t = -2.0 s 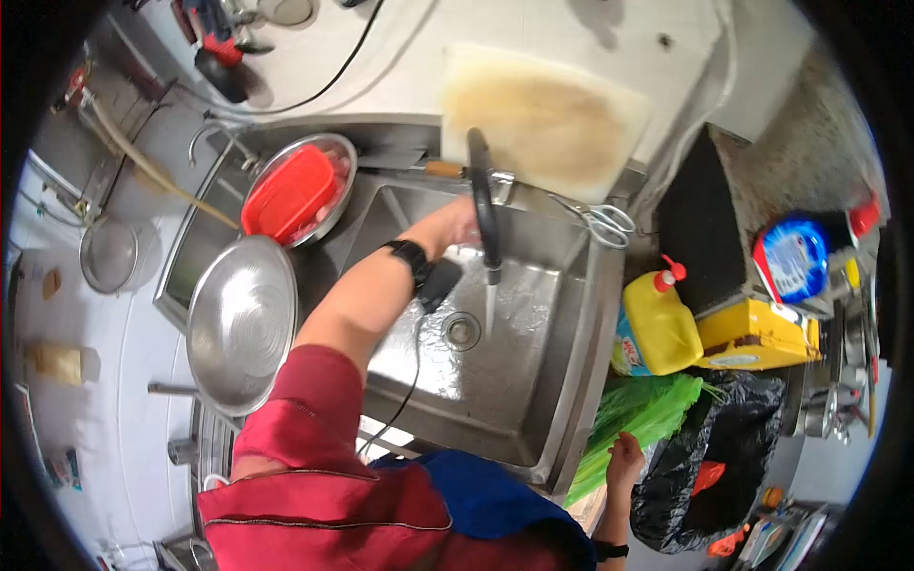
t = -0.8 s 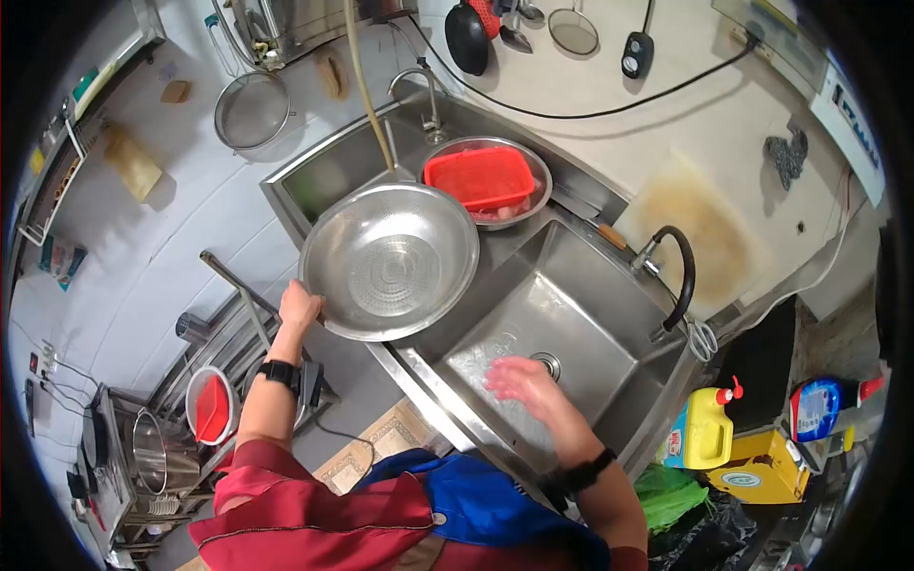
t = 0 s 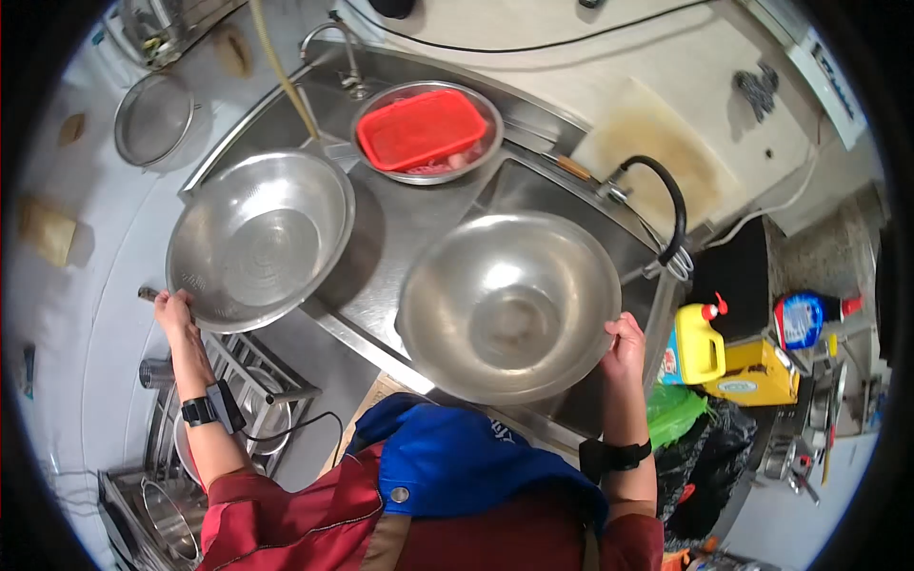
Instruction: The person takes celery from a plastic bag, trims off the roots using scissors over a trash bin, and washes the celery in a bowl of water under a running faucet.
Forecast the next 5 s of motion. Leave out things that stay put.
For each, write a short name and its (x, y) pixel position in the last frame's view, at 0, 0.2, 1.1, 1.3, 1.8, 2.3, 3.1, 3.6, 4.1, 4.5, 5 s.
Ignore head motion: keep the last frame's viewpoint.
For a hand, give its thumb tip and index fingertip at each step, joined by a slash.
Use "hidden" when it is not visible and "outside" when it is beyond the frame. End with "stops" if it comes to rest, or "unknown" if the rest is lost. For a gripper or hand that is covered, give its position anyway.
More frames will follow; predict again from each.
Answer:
perforated steel basin: (261, 240) (305, 254) (352, 253) (398, 268) stops
steel mixing bowl: (510, 307) (540, 311) (541, 313) (558, 316) stops
green plastic bag: (673, 414) (673, 414) (673, 414) (673, 414) (673, 414) (715, 470) (739, 459) (739, 453) (760, 461) (787, 467) (727, 464)
bunch of celery: hidden hidden hidden hidden (657, 428) (674, 436) (696, 427) (708, 427) stops
left hand: (184, 293)/(175, 287) (215, 287)/(206, 280) (309, 215)/(304, 181) (571, 240)/(576, 213) (638, 301)/(632, 284) (701, 415)/(706, 401) (659, 397)/(658, 391) (658, 407)/(670, 398) (698, 403)/(701, 401) (736, 455)/(739, 454) (622, 470)/(619, 470)
right hand: (609, 322)/(620, 325) (618, 340)/(631, 347) (578, 360)/(575, 354) (596, 385)/(595, 377) (655, 457)/(653, 464) (662, 458)/(666, 451) (698, 455)/(712, 442) (683, 420)/(687, 418) (699, 440)/(704, 438) (708, 453)/(717, 451) (708, 506)/(716, 494)

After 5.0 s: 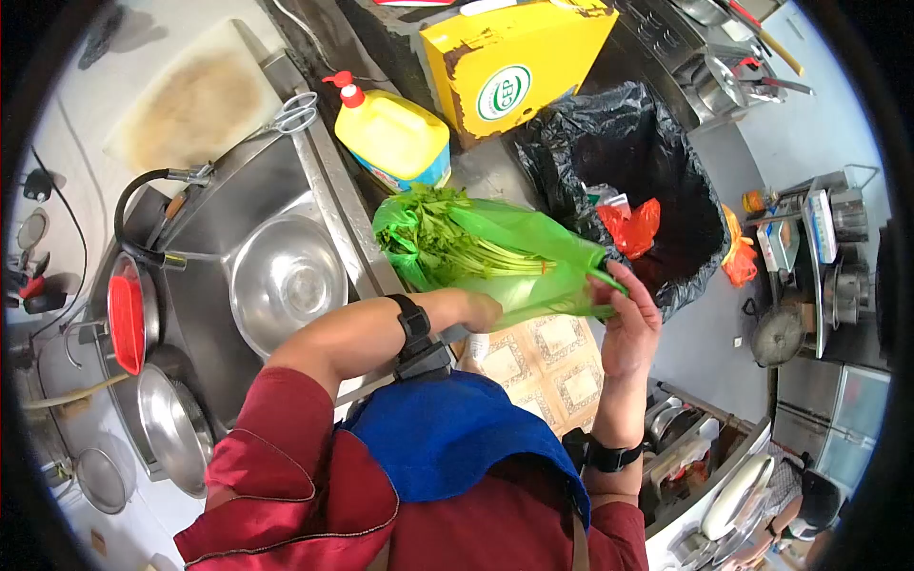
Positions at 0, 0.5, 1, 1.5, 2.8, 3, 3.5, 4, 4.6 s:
green plastic bag: (507, 260) (522, 252) (509, 257) (499, 260) (506, 242) (510, 248) (512, 255) (526, 255) (474, 248)
bunch of celery: (468, 248) (446, 244) (443, 213) (446, 233) (411, 208) (427, 210) (443, 223) (433, 237) (97, 364)
orange rubber band: (544, 266) hidden hidden hidden (493, 208) (514, 210) (532, 228) (522, 249) hidden
left hand: (481, 328)/(485, 325) (509, 272)/(509, 267) (505, 270)/(506, 265) (504, 293)/(507, 286) (429, 256)/(455, 207) (458, 249)/(462, 211) (470, 265)/(476, 220) (442, 281)/(466, 241) unknown
right hand: (612, 296)/(608, 266) (629, 313)/(635, 289) (617, 300)/(619, 294) (589, 287)/(589, 283) (592, 290)/(590, 291) (575, 267)/(587, 257) (540, 260)/(541, 256) (603, 247)/(599, 258) (583, 250)/(581, 239)

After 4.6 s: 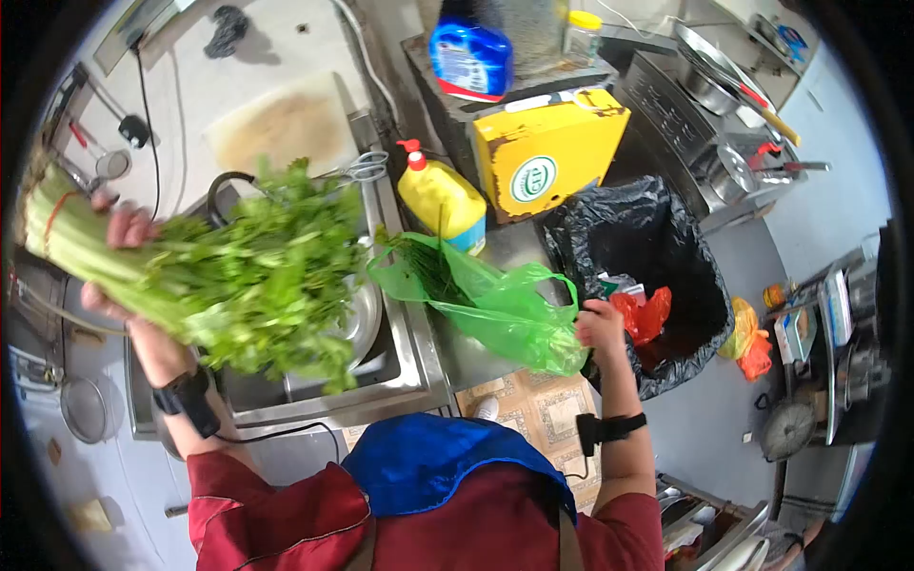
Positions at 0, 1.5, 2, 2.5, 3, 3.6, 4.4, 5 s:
green plastic bag: (493, 304) (472, 280) stops
bunch of celery: (179, 271) (204, 343) (197, 340) (332, 319) (657, 356) (676, 321) (703, 303) (677, 307)
metal kitchen scissors: (357, 168) (337, 180) (318, 202) (488, 282) (672, 368) (709, 305) (703, 312) (712, 274)
orange rubber band: (54, 218) (205, 342) (197, 336) (362, 277) (690, 336) (708, 281) (718, 250) hidden
left hand: (94, 300)/(108, 199) (213, 369)/(218, 343) (207, 369)/(211, 338) (359, 346)/(356, 295) (646, 389)/(683, 322) (677, 345)/(680, 344) (710, 326)/(709, 310) (680, 334)/(670, 309)
right hand: (582, 313)/(583, 305) (345, 189)/(336, 180) (327, 210)/(315, 203) (457, 276)/(452, 282) (692, 343)/(687, 328) (714, 289)/(706, 283) (707, 317)/(714, 307) (727, 288)/(736, 272)

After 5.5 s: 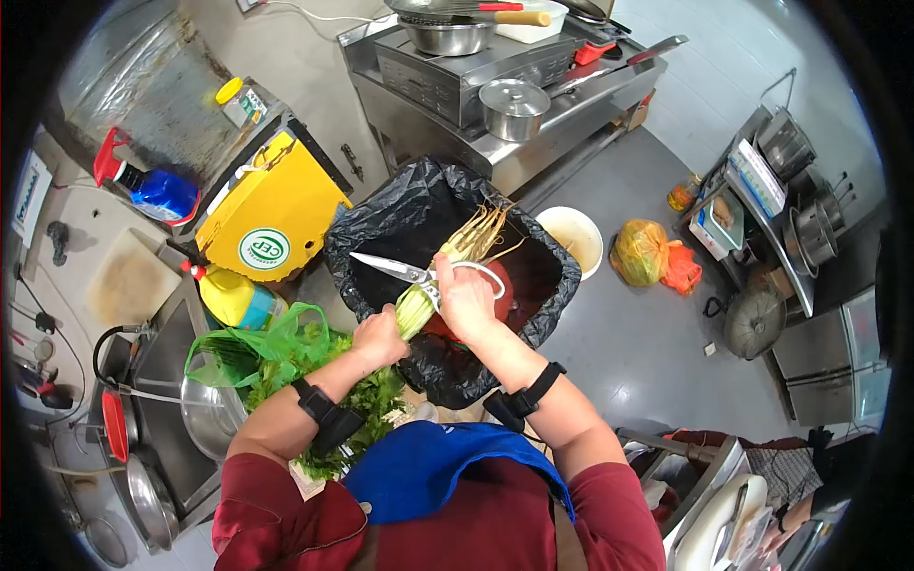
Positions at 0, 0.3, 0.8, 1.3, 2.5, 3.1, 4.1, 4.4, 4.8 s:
bunch of celery: (403, 317) (400, 324) (399, 328) (366, 335) (384, 337) (342, 354) (382, 353) (384, 356) (375, 354)
metal kitchen scissors: (431, 278) (423, 283) (442, 299) (539, 263) (443, 297) (513, 268) (491, 333) (488, 332) (501, 340)
left hand: (400, 346)/(389, 321) (399, 353)/(389, 325) (384, 346)/(383, 325) (354, 355)/(353, 333) (379, 354)/(376, 333) (346, 379)/(342, 360) (387, 384)/(390, 362) (389, 387)/(393, 362) (376, 382)/(377, 355)
right hand: (446, 282)/(444, 259) (438, 289)/(438, 269) (452, 301)/(460, 295) (540, 265)/(551, 271) (451, 304)/(458, 294) (515, 275)/(526, 270) (499, 340)/(494, 325) (499, 344)/(492, 329) (507, 355)/(506, 342)

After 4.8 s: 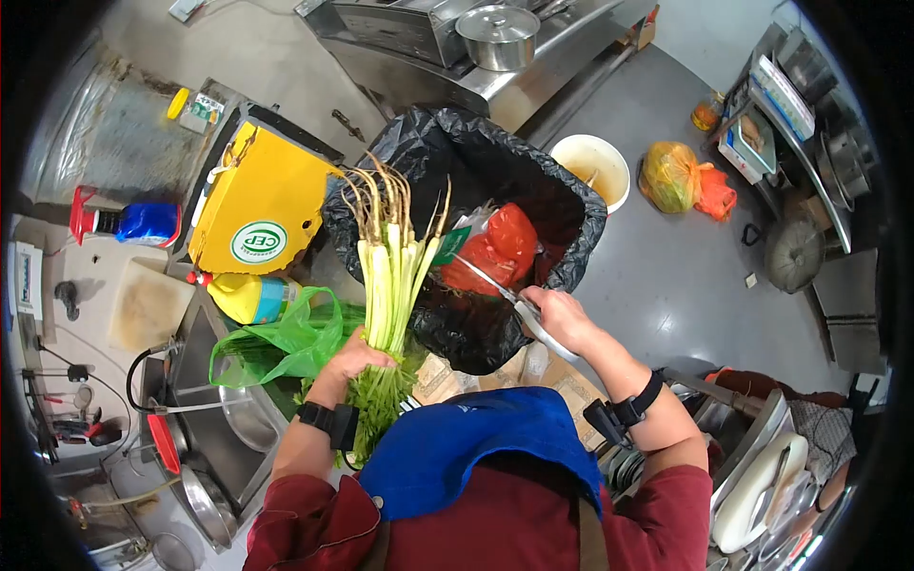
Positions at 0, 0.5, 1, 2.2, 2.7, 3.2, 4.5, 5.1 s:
bunch of celery: (386, 331) (389, 332) (389, 328) (397, 327) (399, 330) (409, 330) (413, 340) (417, 344)
metal kitchen scissors: (517, 303) (510, 297) (499, 304) (504, 324) (510, 322) (508, 315) (526, 289) (524, 292)
left hand: (390, 363)/(389, 331) (396, 367)/(405, 336) (399, 364)/(406, 333) (407, 364)/(413, 329) (408, 364)/(413, 330) (413, 364)/(422, 334) (415, 383)/(427, 347) (419, 378)/(429, 344)
right hand: (526, 320)/(524, 304) (515, 310)/(520, 299) (510, 340)/(503, 317) (511, 353)/(505, 326) (516, 333)/(517, 319) (512, 324)/(518, 314) (536, 295)/(535, 289) (529, 295)/(533, 293)

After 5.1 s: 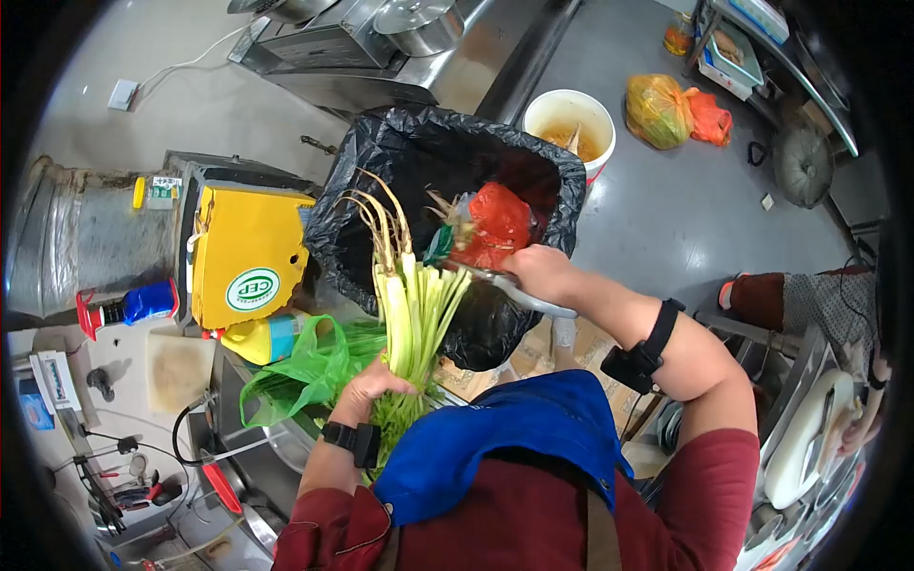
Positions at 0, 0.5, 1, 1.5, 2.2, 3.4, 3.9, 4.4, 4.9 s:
bunch of celery: (408, 357) (404, 344) (409, 338) (408, 336) (414, 337) (404, 329) (404, 328) (403, 328) (390, 331)
metal kitchen scissors: (503, 283) (514, 282) (514, 275) (509, 301) (507, 294) (496, 298) (503, 310) (507, 297) (525, 292)
left hand: (416, 391)/(423, 354) (416, 371)/(420, 341) (418, 367)/(423, 338) (419, 357)/(421, 328) (423, 358)/(425, 329) (404, 346)/(396, 325) unknown
right hand: (507, 285)/(514, 281) (519, 289)/(510, 270) (519, 280)/(521, 274) (520, 310)/(518, 295) (516, 303)/(520, 296) (508, 308)/(511, 295) (511, 331)/(514, 314) (519, 321)/(518, 297) (540, 297)/(543, 291)

